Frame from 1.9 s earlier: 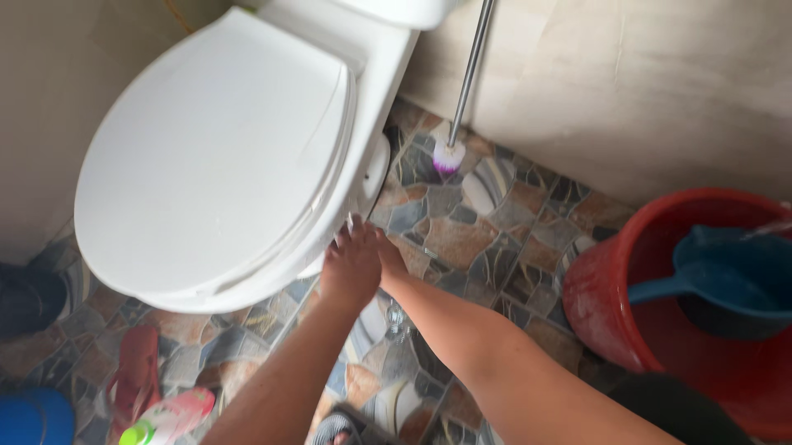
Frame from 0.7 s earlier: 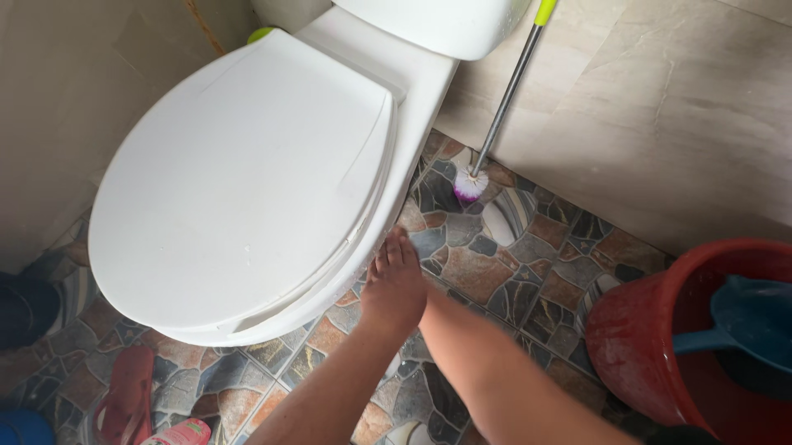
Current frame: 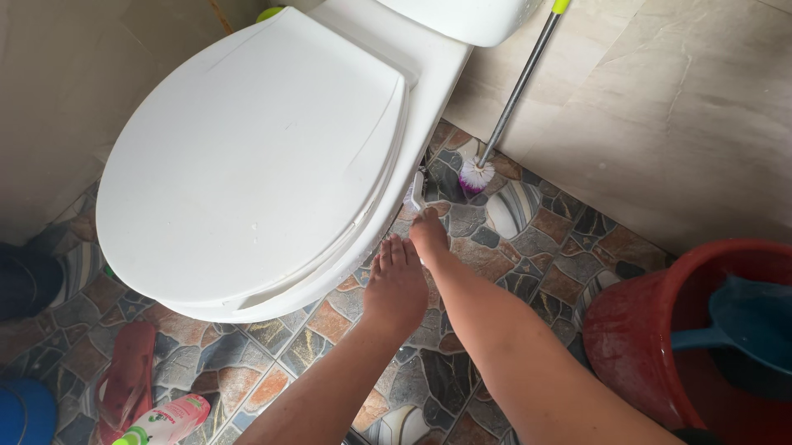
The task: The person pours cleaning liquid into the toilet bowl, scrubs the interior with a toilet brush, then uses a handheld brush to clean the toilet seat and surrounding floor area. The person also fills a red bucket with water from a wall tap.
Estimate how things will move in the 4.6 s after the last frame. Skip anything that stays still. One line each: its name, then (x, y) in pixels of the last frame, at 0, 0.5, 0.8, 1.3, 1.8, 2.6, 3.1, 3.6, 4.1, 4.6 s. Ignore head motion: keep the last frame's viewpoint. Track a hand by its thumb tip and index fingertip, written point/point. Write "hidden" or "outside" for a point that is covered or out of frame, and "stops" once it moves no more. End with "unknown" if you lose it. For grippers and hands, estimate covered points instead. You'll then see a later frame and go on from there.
white handheld scrub brush: (417, 195) (416, 197) (412, 223) (406, 269) (416, 265) (356, 295) (403, 286) (502, 230) (499, 213) (482, 211)
left hand: (408, 278)/(399, 240) (406, 284)/(398, 245) (402, 286)/(393, 248) (398, 309)/(384, 272) (407, 292)/(391, 256) (390, 316)/(371, 284) (385, 320)/(369, 290) (402, 306)/(388, 274) (431, 290)/(411, 252) (431, 287)/(416, 246)
right hand: (408, 214)/(411, 221) (413, 207)/(417, 210) (394, 279)/(396, 267) (424, 301)/(427, 276) (429, 300)/(434, 275) (405, 341)/(399, 323) (426, 317)/(425, 291) (511, 259)/(517, 240) (507, 242)/(512, 225) (492, 246)/(497, 225)

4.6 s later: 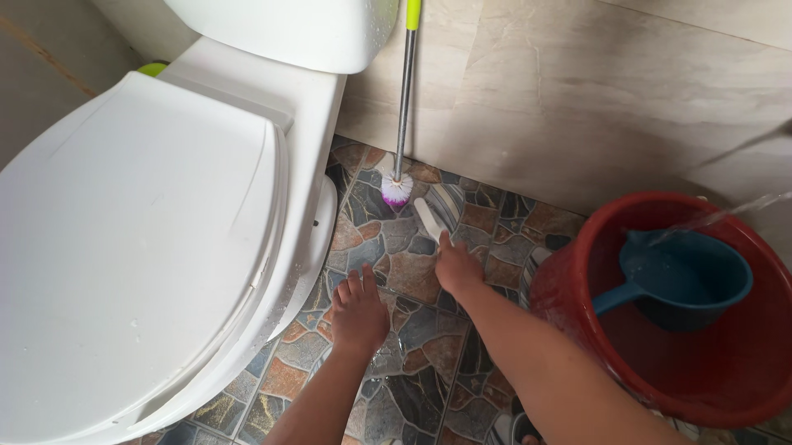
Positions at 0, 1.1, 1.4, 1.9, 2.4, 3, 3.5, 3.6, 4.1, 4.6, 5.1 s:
white handheld scrub brush: (429, 220) (441, 222) (462, 197) (488, 185) (460, 173) (405, 261) (405, 283) (411, 259) (329, 92) (307, 59) (290, 35)
left hand: (383, 306)/(362, 265) (388, 303)/(365, 264) (390, 309)/(369, 267) (374, 315)/(360, 277) (403, 303)/(385, 267) (394, 305)/(378, 266) (351, 319)/(342, 281) (352, 317)/(345, 279) (276, 260)/(267, 228) (251, 243)/(228, 198) (236, 248)/(221, 214)
right hand: (442, 253)/(446, 232) (454, 263)/(457, 241) (469, 226)/(477, 209) (497, 214)/(499, 193) (472, 206)/(475, 180) (433, 284)/(443, 283) (424, 312)/(430, 287) (426, 293)/(433, 269) (357, 150)/(376, 110) (332, 116)/(352, 75) (329, 82)/(337, 49)

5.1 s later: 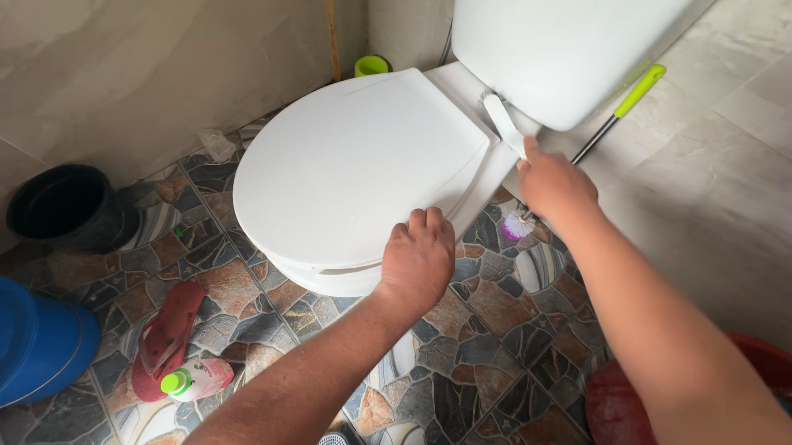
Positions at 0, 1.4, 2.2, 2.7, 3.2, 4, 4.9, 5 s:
white handheld scrub brush: (505, 126) (285, 211) (325, 221) (412, 223) (419, 355) hidden (389, 257) (396, 264)
left hand: (430, 259)/(427, 232) (311, 248)/(267, 246) (302, 255)/(266, 244) (300, 250)/(250, 232) (300, 258)/(278, 248) (335, 325)/(317, 298) (377, 292)/(356, 272) (381, 293)/(358, 268)
right hand: (523, 167)/(530, 143) (342, 230)/(331, 203) (373, 265)/(365, 221) (448, 279)/(450, 230) (468, 392)/(445, 352) (439, 270)/(425, 266) (432, 256)/(407, 250) (433, 263)/(410, 255)

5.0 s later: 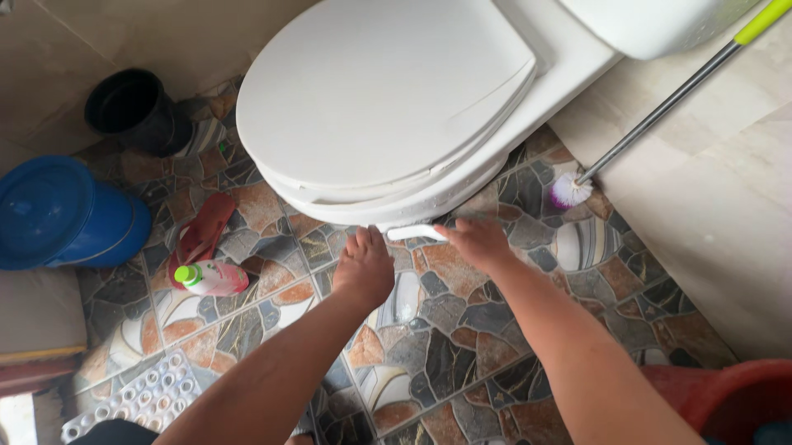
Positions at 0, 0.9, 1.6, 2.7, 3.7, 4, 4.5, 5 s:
white handheld scrub brush: (417, 231) (437, 205) (376, 231) (409, 151) (426, 152) (430, 159) (348, 161) (212, 166)
left hand: (390, 260)/(369, 229) (392, 262)/(370, 240) (373, 246)/(380, 248) (401, 158)/(398, 182) (413, 172)/(410, 173) (417, 170)/(417, 177) (361, 176)/(362, 201) (207, 168)/(209, 190)
right hand: (460, 235)/(435, 224) (465, 218)/(446, 201) (367, 249)/(367, 249) (383, 238)/(393, 231) (391, 216)/(407, 213) (393, 223)/(411, 220) (334, 245)/(350, 243) (268, 289)/(309, 284)

